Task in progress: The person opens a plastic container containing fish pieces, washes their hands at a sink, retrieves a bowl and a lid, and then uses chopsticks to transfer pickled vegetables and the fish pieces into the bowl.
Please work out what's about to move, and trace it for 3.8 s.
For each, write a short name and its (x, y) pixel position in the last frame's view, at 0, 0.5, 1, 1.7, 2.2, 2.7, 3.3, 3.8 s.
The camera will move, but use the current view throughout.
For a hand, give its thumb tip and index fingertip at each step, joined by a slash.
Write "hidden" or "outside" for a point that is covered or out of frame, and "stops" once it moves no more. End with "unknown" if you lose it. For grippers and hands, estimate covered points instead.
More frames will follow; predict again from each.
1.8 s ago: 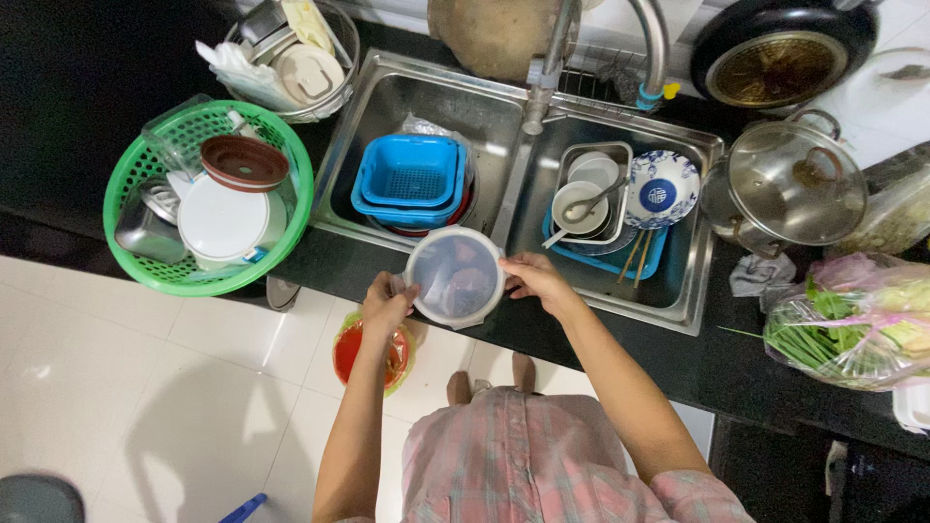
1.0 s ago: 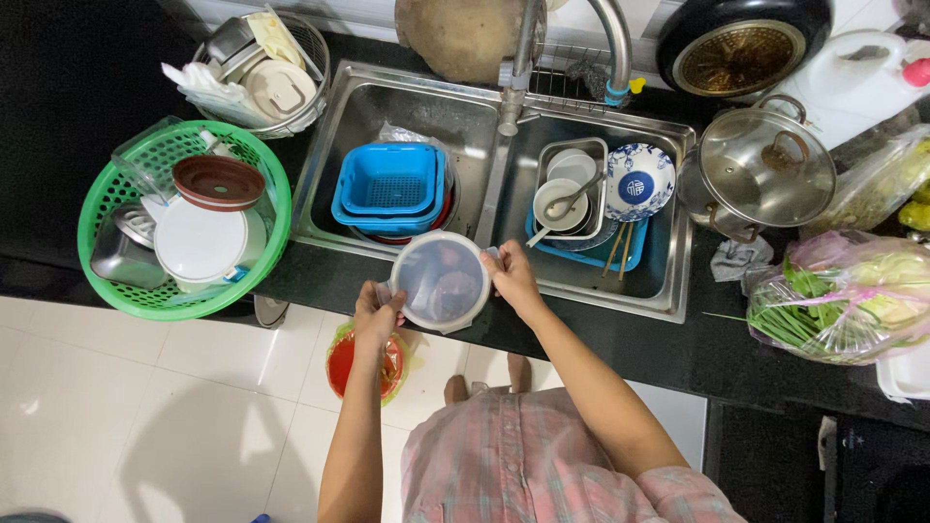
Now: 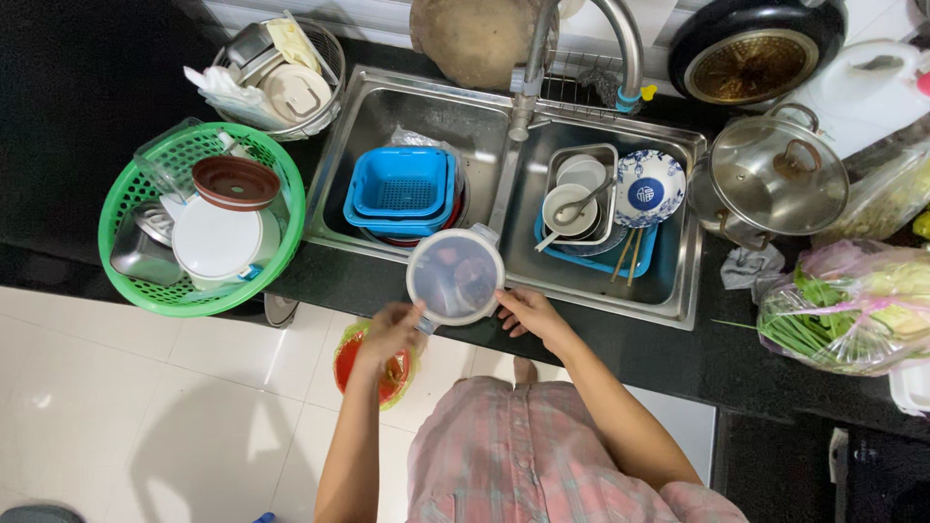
translucent round clip-on lid: (455, 276) (452, 281) (452, 281) (458, 274) (522, 217) (564, 223) (551, 235) (552, 235)
round clear container of fish pieces: (455, 279) (452, 284) (453, 284) (458, 278) (460, 276) (459, 272) (446, 282) (407, 273)
left hand: (422, 304)/(414, 312) (410, 256)/(417, 255) (409, 259)/(418, 254) (414, 250)/(402, 250) (446, 205)/(446, 190) (426, 295)/(420, 274) (419, 314)/(403, 281) (386, 312)/(363, 283)
right hand: (499, 293)/(498, 305) (495, 297)/(489, 312) (497, 294)/(489, 309) (501, 288)/(498, 301) (576, 242)/(567, 241) (608, 261)/(594, 255) (597, 263)/(581, 259) (598, 262)/(581, 258)

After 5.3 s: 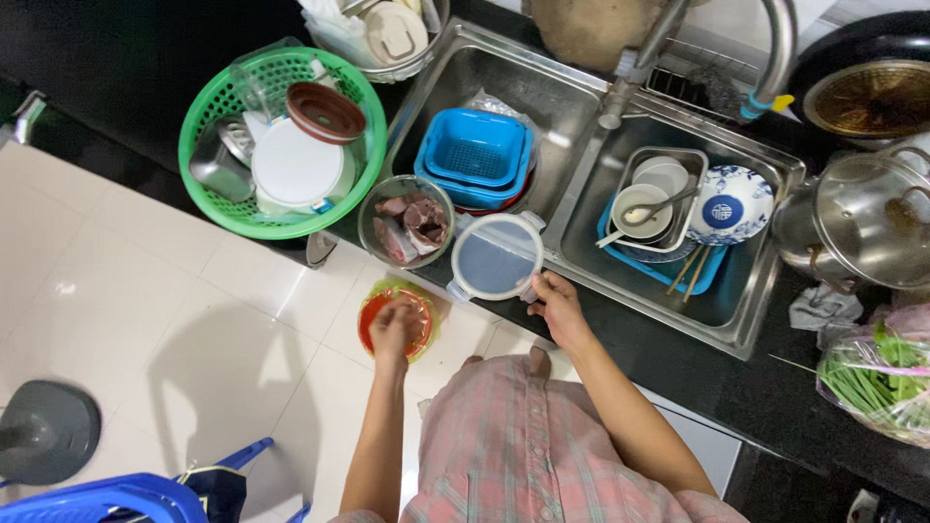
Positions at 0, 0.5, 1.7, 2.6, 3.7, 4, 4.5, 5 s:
translucent round clip-on lid: (497, 257) (488, 257) (465, 216) (516, 211) (446, 223) (434, 224) (401, 215) (401, 215)
round clear container of fish pieces: (407, 222) (407, 222) (407, 222) (407, 222) (407, 222) (431, 230) (399, 219) (399, 219)
left hand: (405, 304)/(409, 299) (436, 303)/(440, 294) (402, 285)/(403, 278) (400, 258)/(386, 232) (379, 253)/(376, 241) (399, 244)/(382, 226) (400, 256)/(370, 238) (677, 388)/(686, 372)
right hand: (535, 277)/(531, 285) (516, 283)/(526, 300) (503, 244)/(498, 249) (549, 247)/(543, 250) (485, 250)/(482, 255) (471, 244)/(466, 253) (505, 253)/(517, 251) (832, 441)/(831, 428)

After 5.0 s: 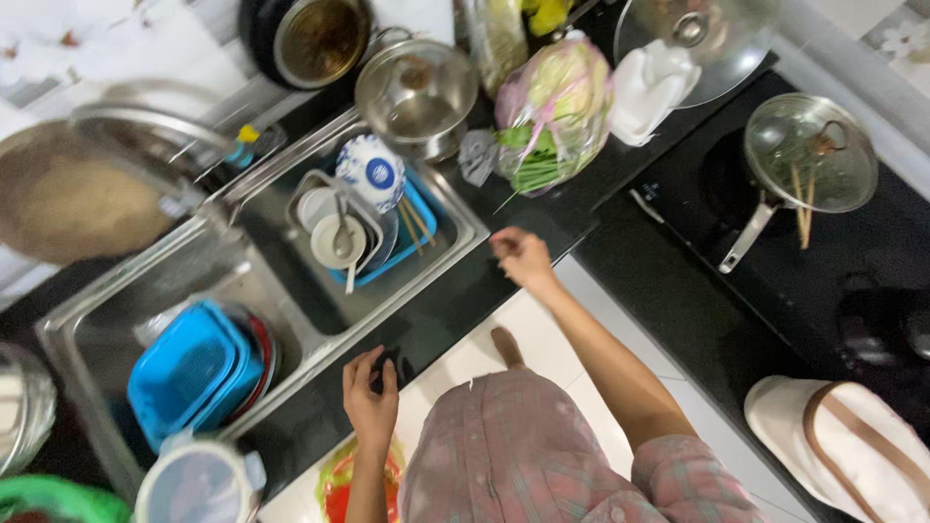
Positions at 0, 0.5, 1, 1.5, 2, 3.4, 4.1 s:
pink plastic bag of cabbage and greens: (552, 116) (561, 119) (583, 118) (575, 130) (551, 132) stops
left hand: (388, 363)/(378, 349) (519, 215)/(521, 194) (557, 130)/(552, 126) (527, 139)/(520, 142) (461, 175)/(456, 170) (232, 176)/(247, 170) (237, 181)/(254, 169)
right hand: (500, 248)/(492, 241) (560, 136)/(563, 124) (721, 86)/(733, 68) (670, 119)/(674, 116) (593, 101)/(595, 91) (236, 174)/(235, 177) (250, 218)/(244, 200)

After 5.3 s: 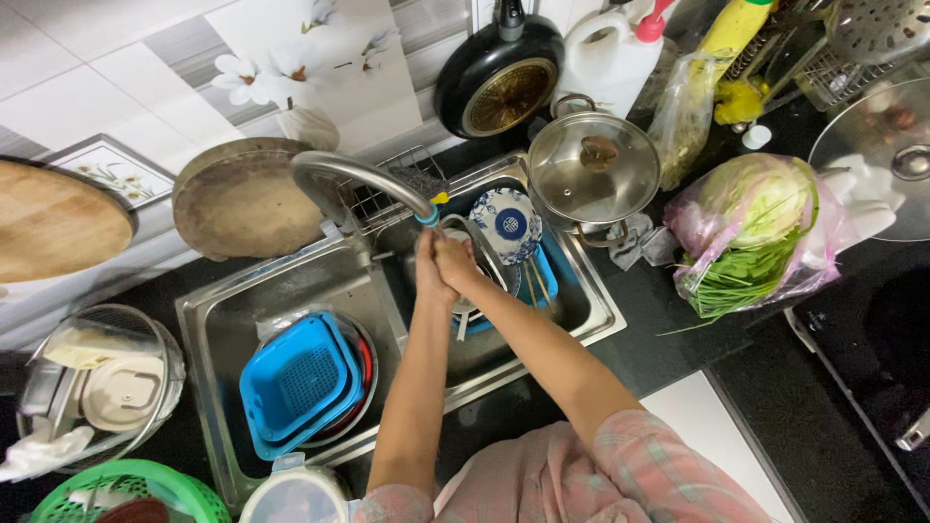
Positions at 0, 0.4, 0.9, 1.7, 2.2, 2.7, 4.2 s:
left hand: (432, 231)/(451, 235) (446, 227)/(460, 233) (361, 248)/(372, 247) (473, 353)/(464, 359) (502, 403)/(474, 368) (527, 392)/(491, 375) outside
right hand: (431, 239)/(429, 240) (447, 288)/(440, 282) (464, 304)/(452, 277) (522, 333)/(519, 311) (519, 358)/(506, 333) (505, 338)/(505, 329) outside

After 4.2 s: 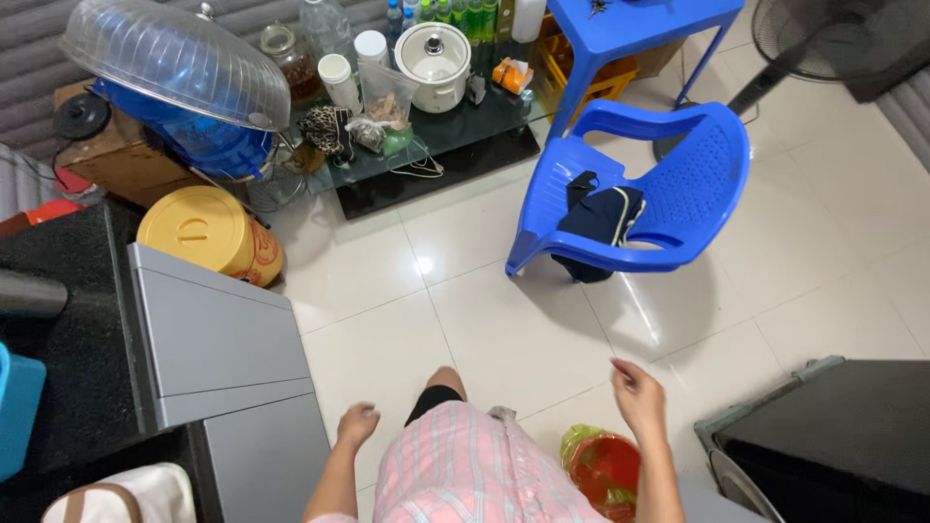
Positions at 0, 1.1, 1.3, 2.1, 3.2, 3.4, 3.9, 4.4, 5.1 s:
white ceramic bowl: (433, 58) (433, 58) (253, 60) (232, 82) (297, 137) (345, 183) (412, 288) (656, 459) outside
glass lid with metal knob: (433, 52) (433, 52) (433, 52) (234, 81) (305, 138) (351, 184) (413, 284) (711, 464) outside
left hand: (386, 405)/(378, 396) (368, 235)/(363, 232) (363, 256)/(358, 253) (257, 165)/(251, 164) (317, 196)/(302, 200) (359, 236)/(348, 244) (452, 327)/(449, 340) (703, 444)/(706, 453) outside
right hand: (617, 371)/(615, 360) (370, 88)/(364, 86) (313, 99)/(306, 99) (259, 78)/(247, 48) (316, 102)/(315, 101) (352, 145)/(351, 145) (355, 268)/(355, 268) (553, 505)/(548, 506) outside

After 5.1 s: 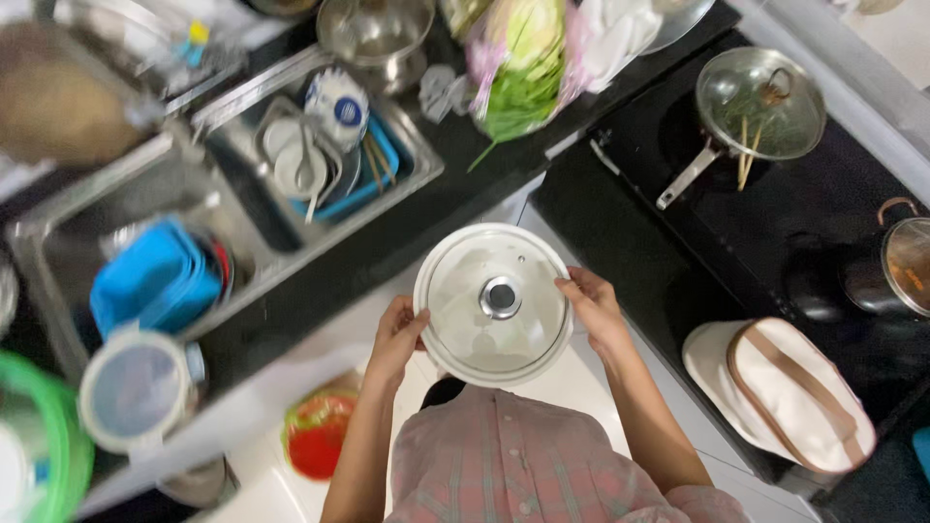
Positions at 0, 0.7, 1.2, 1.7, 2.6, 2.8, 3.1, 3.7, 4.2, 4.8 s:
white ceramic bowl: (494, 305) (473, 118) (463, 77) (470, 66) (474, 69) (472, 68) (471, 67) (466, 81) (472, 80) (449, 115)
glass lid with metal knob: (497, 301) (474, 73) (462, 29) outside (586, 81) (595, 135) (607, 153) (614, 169) (613, 130) (540, 111)
clear bag of pickled vegetables: (462, 15) (462, 15) (462, 15) (462, 15) (462, 15) (462, 15) (462, 15) (462, 15) (462, 15) outside
left hand: (428, 308)/(427, 310) (415, 150)/(415, 153) (410, 110)/(409, 113) (414, 92)/(416, 99) (422, 101)/(417, 108) (419, 99)/(417, 106) (417, 95)/(414, 101) (413, 107)/(410, 116) (422, 116)/(417, 123) (362, 150)/(354, 146)
right hand: (560, 280)/(557, 272) (526, 104)/(526, 105) (518, 63)/(515, 64) (463, 60)/(468, 23) (597, 126)/(614, 126) (597, 167)/(614, 170) (597, 180)/(623, 174) (605, 189)/(629, 182) (591, 147)/(609, 140) outside

